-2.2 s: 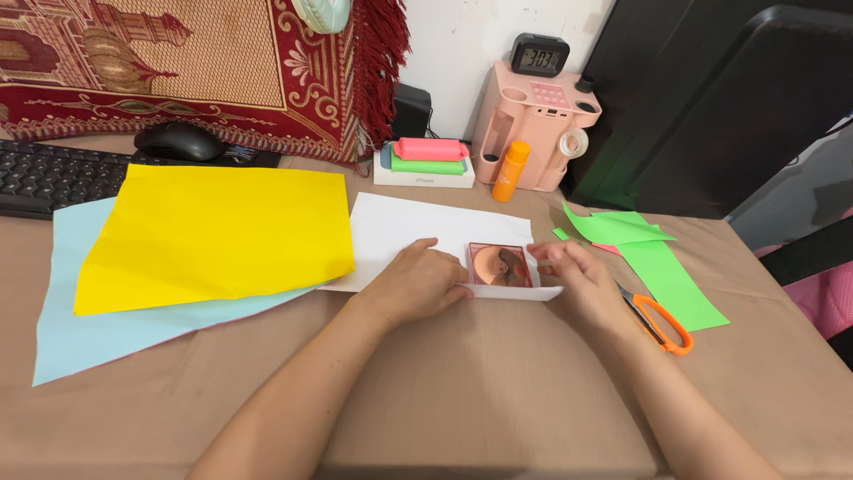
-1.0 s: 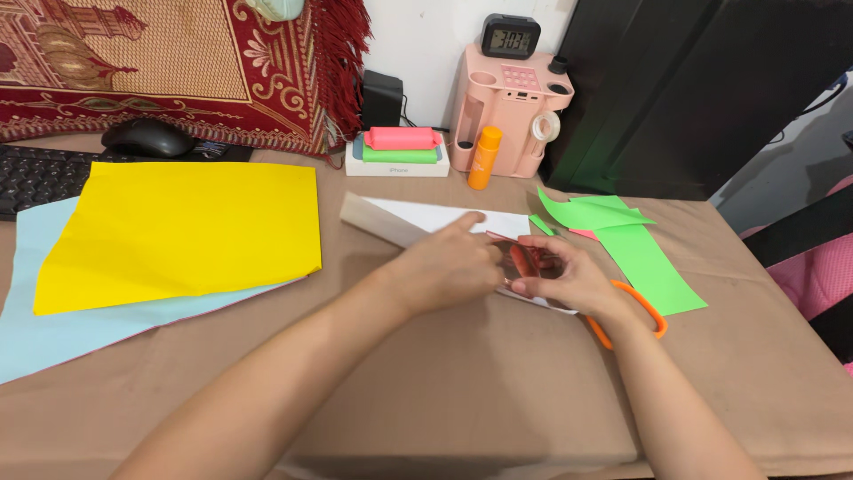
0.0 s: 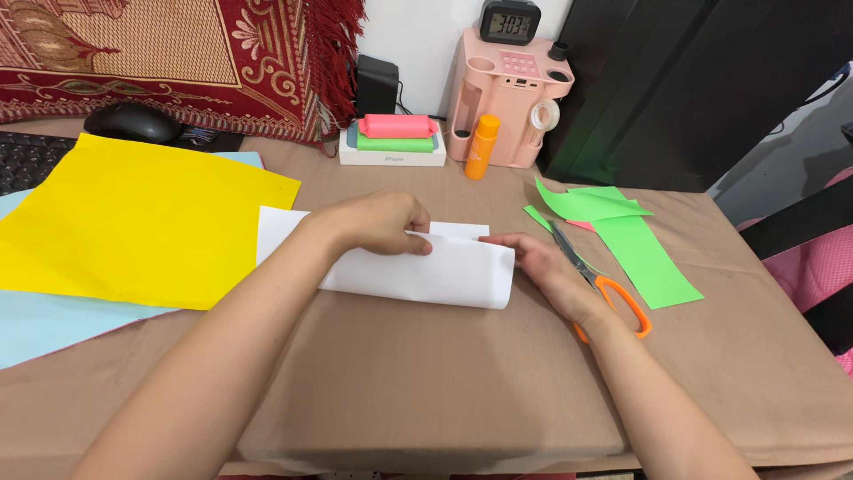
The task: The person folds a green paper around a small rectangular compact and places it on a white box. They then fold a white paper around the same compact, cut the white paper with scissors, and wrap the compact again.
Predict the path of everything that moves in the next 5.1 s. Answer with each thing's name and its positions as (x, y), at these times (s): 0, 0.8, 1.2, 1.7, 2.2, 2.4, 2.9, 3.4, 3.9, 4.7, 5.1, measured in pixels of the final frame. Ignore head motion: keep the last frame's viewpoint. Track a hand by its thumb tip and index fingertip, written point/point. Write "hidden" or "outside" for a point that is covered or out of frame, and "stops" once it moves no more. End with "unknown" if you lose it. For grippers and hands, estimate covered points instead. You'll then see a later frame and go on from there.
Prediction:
white sheet of paper: (393, 267) (387, 262) (385, 259) (388, 260) (390, 260) (390, 260) (386, 262) (388, 257) (379, 246) (401, 223) (375, 233)
left hand: (425, 252)/(413, 241) (442, 253)/(435, 244) (439, 245)/(435, 238) (441, 233)/(432, 230) (441, 235)/(434, 234) (441, 233)/(435, 232) (443, 240)/(433, 232) (449, 230)/(437, 224) (464, 248)/(465, 235) (382, 302)/(424, 282) (368, 281)/(358, 239)
right hand: (520, 242)/(485, 241) (484, 256)/(491, 260) (485, 244)/(488, 243) (486, 237)/(491, 238) (482, 238)/(491, 239) (483, 238)/(490, 239) (480, 246)/(487, 232) (481, 237)/(493, 228) (478, 237)/(486, 226) (468, 262)/(456, 255) (438, 285)/(427, 258)

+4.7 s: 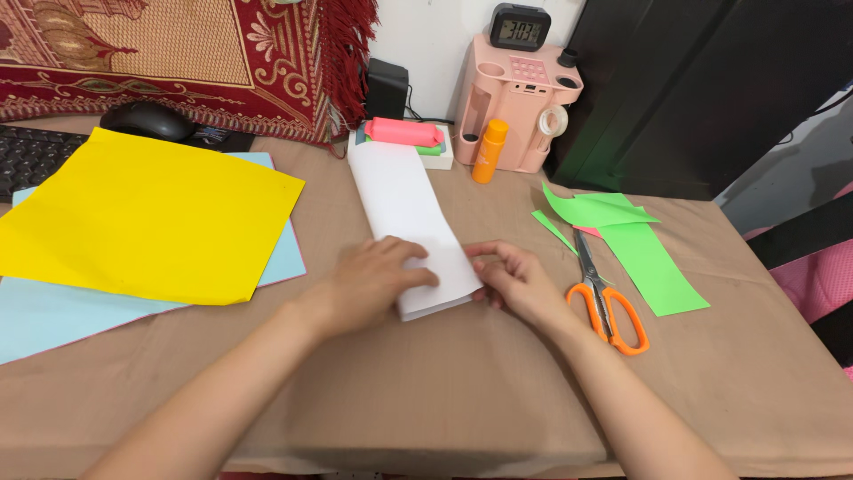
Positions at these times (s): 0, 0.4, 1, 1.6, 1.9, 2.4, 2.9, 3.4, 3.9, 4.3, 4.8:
white sheet of paper: (411, 224) (385, 233) (395, 234) (401, 185) (482, 123) (442, 167) (446, 185) (451, 184) (456, 187) (435, 147) (433, 140)
left hand: (390, 301)/(432, 282) (376, 280)/(368, 238) (388, 285)/(365, 252) (406, 265)/(373, 210) (450, 250)/(429, 173) (425, 206)/(447, 213) (431, 218)/(454, 223) (438, 221)/(456, 228) (438, 220)/(460, 229) (427, 218)/(442, 207) (441, 227)/(449, 208)
right hand: (476, 264)/(464, 257) (446, 286)/(436, 259) (439, 300)/(433, 297) (466, 263)/(477, 225) (476, 258)/(490, 221) (477, 265)/(499, 199) (463, 266)/(475, 231) (475, 259)/(483, 225) (472, 263)/(483, 229) (505, 242)/(510, 203) (489, 241)/(495, 237)

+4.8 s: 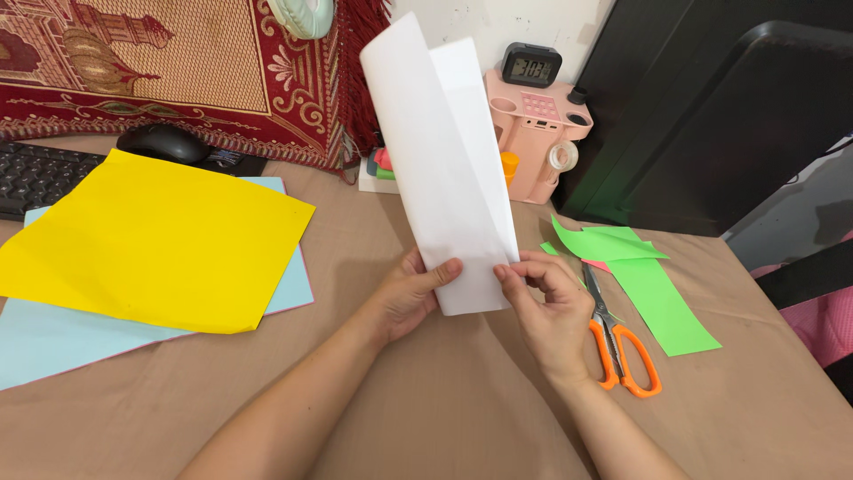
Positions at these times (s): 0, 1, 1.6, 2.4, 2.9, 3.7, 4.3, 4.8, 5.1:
white sheet of paper: (448, 173) (473, 201) (502, 240) (453, 261) (459, 265) (459, 259) (464, 259) (463, 260) (449, 236)
left hand: (455, 259)/(461, 239) (468, 269)/(465, 261) (454, 294)/(454, 273) (390, 267)/(395, 232) (407, 304)/(415, 265) (389, 232)/(402, 227) (380, 278)/(396, 268) (378, 271)/(394, 261) (372, 227)/(362, 180)
right hand: (503, 274)/(508, 270) (503, 269)/(504, 274) (509, 269)/(527, 247) (495, 284)/(484, 280) (494, 290)/(487, 281) (418, 319)/(416, 276) (439, 311)/(443, 300) (459, 310)/(452, 301) (462, 308)/(449, 299)

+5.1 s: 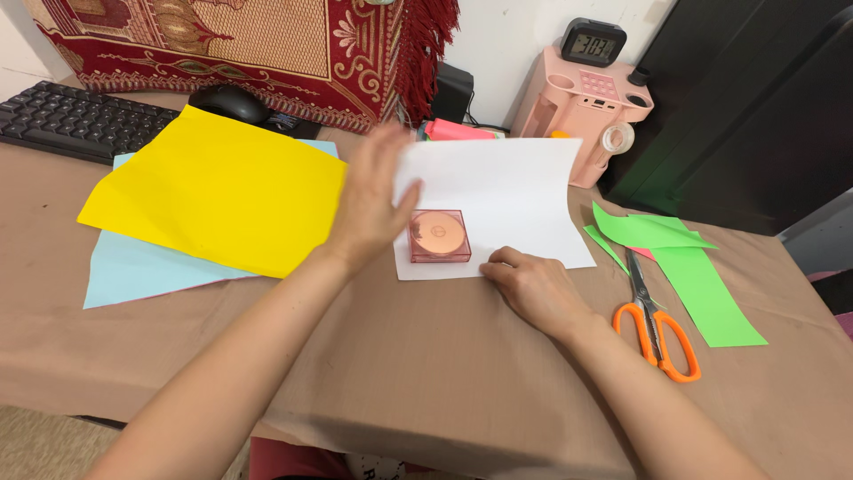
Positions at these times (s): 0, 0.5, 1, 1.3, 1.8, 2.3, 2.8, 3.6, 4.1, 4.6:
white sheet of paper: (493, 207) (480, 205) (481, 207) (482, 205) (489, 201) (482, 194) (504, 235) (492, 233) stops
square pink makeup compact: (439, 235) (437, 233) (350, 220) (334, 222) stops
left hand: (418, 192)/(413, 145) (433, 265)/(435, 205) (354, 255)/(339, 198) (406, 283)/(420, 261) (437, 258)/(431, 255) (482, 264)/(477, 255) (407, 261)/(419, 206) (416, 236)/(402, 210) (419, 236)/(407, 209) (416, 244)/(405, 218)
right hand: (498, 280)/(486, 271) (496, 278)/(483, 270) (488, 274)/(486, 271) (498, 277)/(491, 275) (502, 283)/(503, 275) (507, 283)/(505, 276) (570, 292)/(569, 297) (564, 289)/(566, 291) (564, 290)/(570, 297) (569, 287)/(574, 294)

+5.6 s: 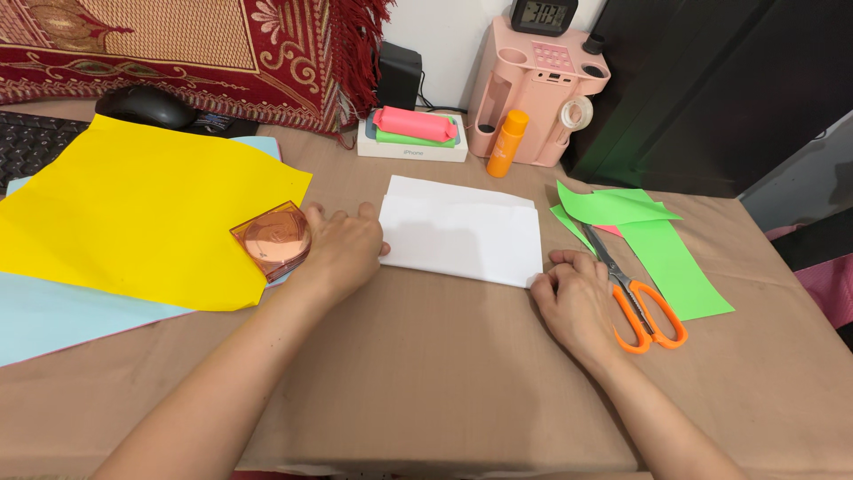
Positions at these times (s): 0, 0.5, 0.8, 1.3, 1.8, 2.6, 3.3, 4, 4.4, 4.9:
left hand: (379, 247)/(363, 230) (377, 244)/(368, 219) (382, 240)/(373, 220) (384, 241)/(374, 212) (387, 244)/(381, 233) (386, 246)/(375, 241) (375, 247)/(377, 243) (378, 248)/(381, 237) (430, 241)/(434, 227) (466, 263)/(467, 229)
right hand: (538, 282)/(548, 288) (538, 279)/(547, 285) (540, 282)/(548, 286) (542, 282)/(549, 286) (543, 283)/(551, 291) (544, 285)/(554, 293) (542, 285)/(554, 293) (532, 296)/(490, 269) (532, 291)/(489, 272) (480, 254)/(476, 227)

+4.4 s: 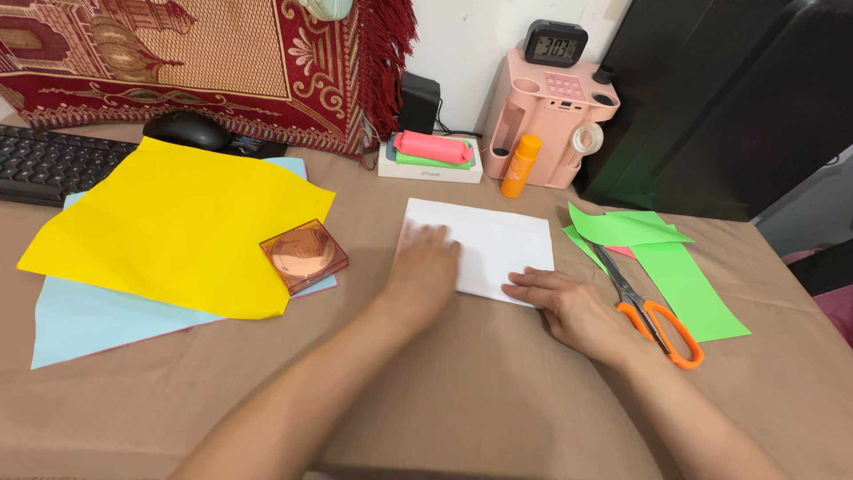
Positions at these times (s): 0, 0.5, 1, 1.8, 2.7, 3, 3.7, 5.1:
white sheet of paper: (478, 249) (477, 245) (477, 249) (476, 251) (479, 251) (480, 248) (474, 247) (465, 238)
left hand: (450, 259)/(454, 246) (485, 281)/(485, 248) (481, 285)/(448, 231) (483, 287)/(431, 225) (475, 293)/(438, 226) (480, 301)/(434, 226) (462, 298)/(423, 222) (456, 285)/(432, 226)
right hand: (549, 308)/(507, 289) (498, 271)/(495, 246) (494, 270)/(492, 243) (494, 271)/(496, 243) (495, 292)/(523, 242) (491, 300)/(526, 241) (532, 295)/(517, 245) (474, 312)/(480, 270)

